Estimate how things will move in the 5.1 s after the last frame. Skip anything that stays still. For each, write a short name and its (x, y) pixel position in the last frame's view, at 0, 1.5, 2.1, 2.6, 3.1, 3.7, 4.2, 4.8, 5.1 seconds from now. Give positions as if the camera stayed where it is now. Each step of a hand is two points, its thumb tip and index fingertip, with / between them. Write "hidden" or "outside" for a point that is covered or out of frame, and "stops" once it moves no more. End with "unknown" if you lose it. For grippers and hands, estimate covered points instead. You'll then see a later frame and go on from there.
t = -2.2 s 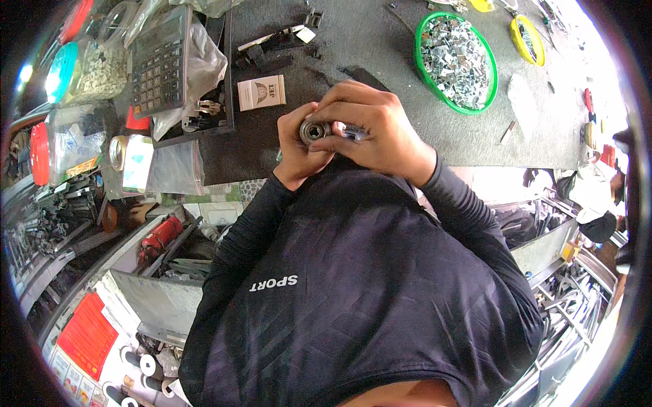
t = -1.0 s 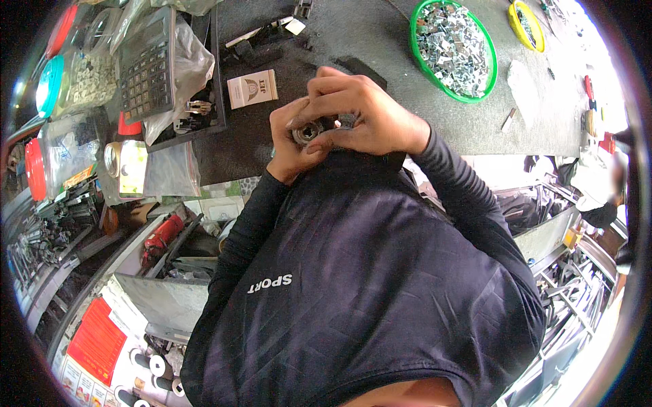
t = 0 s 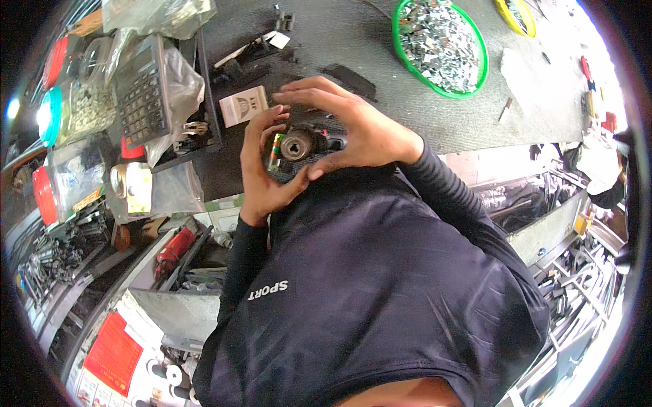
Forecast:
left hand: (311, 161)/(283, 112) (305, 160)/(302, 123) (312, 165)/(301, 128) (307, 163)/(300, 128) (311, 164)/(303, 127) (321, 154)/(300, 122) (314, 156)/(297, 124) (304, 156)/(296, 119) (317, 180)/(289, 119)
right hand: (314, 169)/(282, 106) (312, 164)/(295, 131) (311, 160)/(295, 130) (311, 163)/(294, 131) (314, 160)/(296, 125) (315, 159)/(296, 123) (311, 156)/(305, 122) (311, 162)/(299, 125) (303, 170)/(291, 129)

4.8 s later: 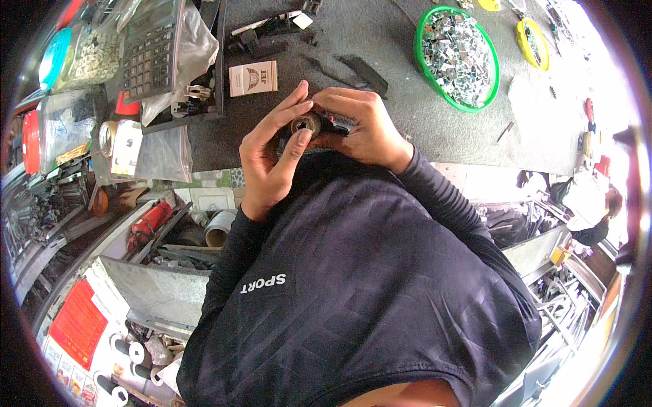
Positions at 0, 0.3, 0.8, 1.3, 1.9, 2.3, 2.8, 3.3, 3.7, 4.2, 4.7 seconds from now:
black cordless drill with metal chuck: (314, 125) (314, 125) (312, 124) (315, 119) (313, 117) (312, 121) (310, 121) (311, 122) (311, 121) (339, 96) (347, 134)
left hand: (310, 136)/(308, 98) (317, 164)/(299, 98) (339, 129)/(324, 107) (338, 126)/(326, 112) (330, 125)/(325, 105) (336, 123)/(324, 114) (333, 124)/(322, 115) (335, 124)/(324, 116) (336, 125)/(323, 115) (355, 113)/(338, 74) (382, 137)/(352, 89)
right hand: (313, 145)/(308, 106) (306, 150)/(303, 106) (315, 141)/(298, 120) (326, 132)/(298, 101) (306, 136)/(289, 103) (313, 148)/(290, 100) (315, 138)/(285, 102) (316, 139)/(290, 102) (315, 138)/(295, 104) (334, 128)/(342, 71) (363, 169)/(344, 99)

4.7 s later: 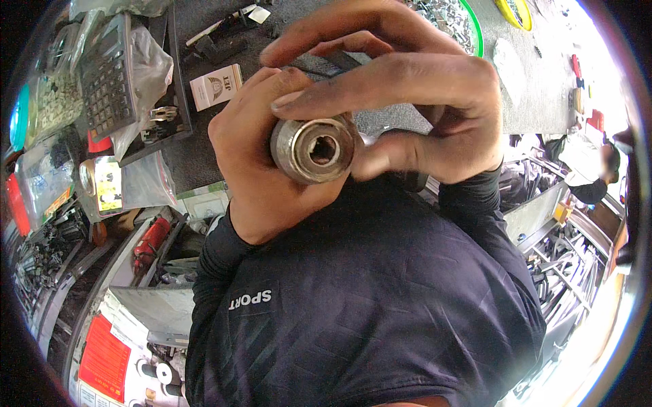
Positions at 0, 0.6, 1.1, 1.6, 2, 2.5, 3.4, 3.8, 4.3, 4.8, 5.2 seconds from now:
black cordless drill with metal chuck: (318, 149) (334, 163) (336, 77) (328, 111) (332, 82) (334, 76) (338, 122) (344, 139) (283, 74) (336, 132) (308, 125)
left hand: (360, 138)/(318, 90) (361, 152)/(328, 71) (345, 90)/(318, 60) (322, 76)/(316, 34) (324, 88)/(320, 46) (330, 82)/(320, 36) (328, 77)/(314, 41) (338, 99)/(313, 50) (299, 76)/(280, 45) (322, 96)/(319, 66) (306, 96)/(292, 72)
right hand: (340, 192)/(303, 116) (347, 202)/(289, 135) (320, 112)/(356, 56) (330, 92)/(352, 52) (356, 103)/(355, 47) (364, 95)/(364, 51) (309, 75)/(345, 56) (326, 153)/(307, 64) (275, 111)/(309, 51) (351, 129)/(300, 101) (320, 128)/(269, 94)

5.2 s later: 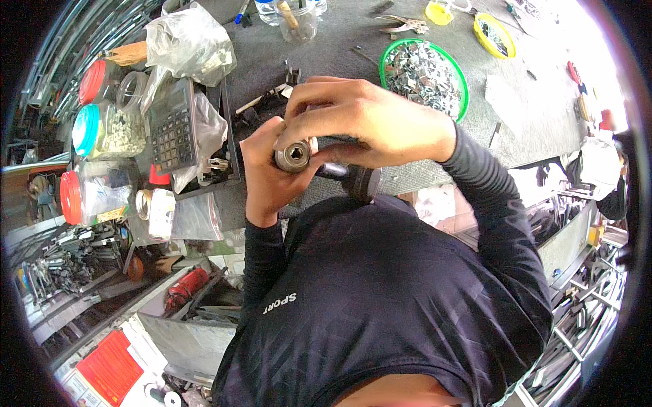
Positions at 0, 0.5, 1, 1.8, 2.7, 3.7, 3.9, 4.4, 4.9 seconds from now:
black cordless drill with metal chuck: (320, 168) (310, 165) (330, 169) (330, 172) (333, 173) (309, 166) stops
metal drill bit: hidden hidden hidden (333, 116) (324, 125) (301, 161) (306, 163) stops
left hand: (322, 151)/(310, 134) (320, 158)/(313, 152) (326, 157)/(307, 146) (324, 169)/(303, 151) stops
right hand: (325, 166)/(290, 143) (312, 181)/(291, 150) (321, 156)/(315, 123) (342, 131)/(341, 128) (320, 146)/(319, 138) (312, 166)/(298, 150) (315, 171)/(295, 156) (307, 180)/(300, 149) (308, 181)/(298, 150)

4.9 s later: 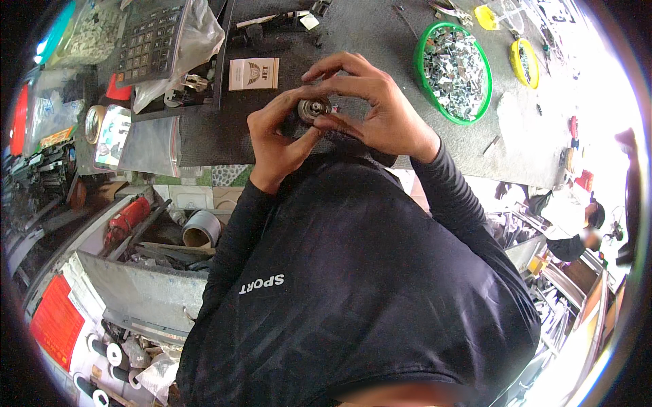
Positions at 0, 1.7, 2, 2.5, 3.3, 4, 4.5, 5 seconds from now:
metal drill bit: (316, 106) (316, 106) (312, 102) (316, 102) (315, 105) (313, 106) (304, 96) (311, 99)
left hand: (323, 121)/(312, 89) (323, 121)/(306, 83) (322, 121)/(305, 84) (321, 119)/(312, 85) (318, 123)/(306, 87) (319, 121)/(307, 87) (314, 116)/(299, 83) (319, 117)/(305, 83)
right hand: (312, 129)/(312, 89) (312, 128)/(305, 74) (310, 122)/(315, 84) (314, 121)/(316, 81) (308, 130)/(304, 84) (307, 127)/(312, 89) (307, 116)/(316, 83) (308, 116)/(316, 83)

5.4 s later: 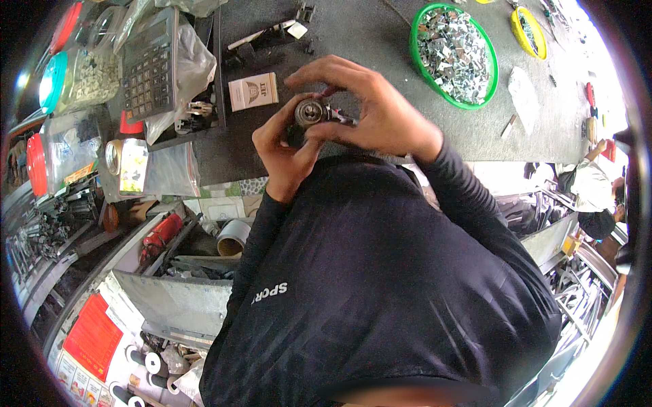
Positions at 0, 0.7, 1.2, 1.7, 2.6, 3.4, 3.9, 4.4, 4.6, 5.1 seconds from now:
right hand: (309, 129)/(301, 94) (306, 132)/(310, 93) (311, 133)/(307, 86) (315, 136)/(303, 101) (313, 132)/(308, 98) (314, 136)/(314, 94) (313, 121)/(317, 81) (321, 131)/(297, 95) (309, 134)/(299, 87) (314, 126)/(324, 78)

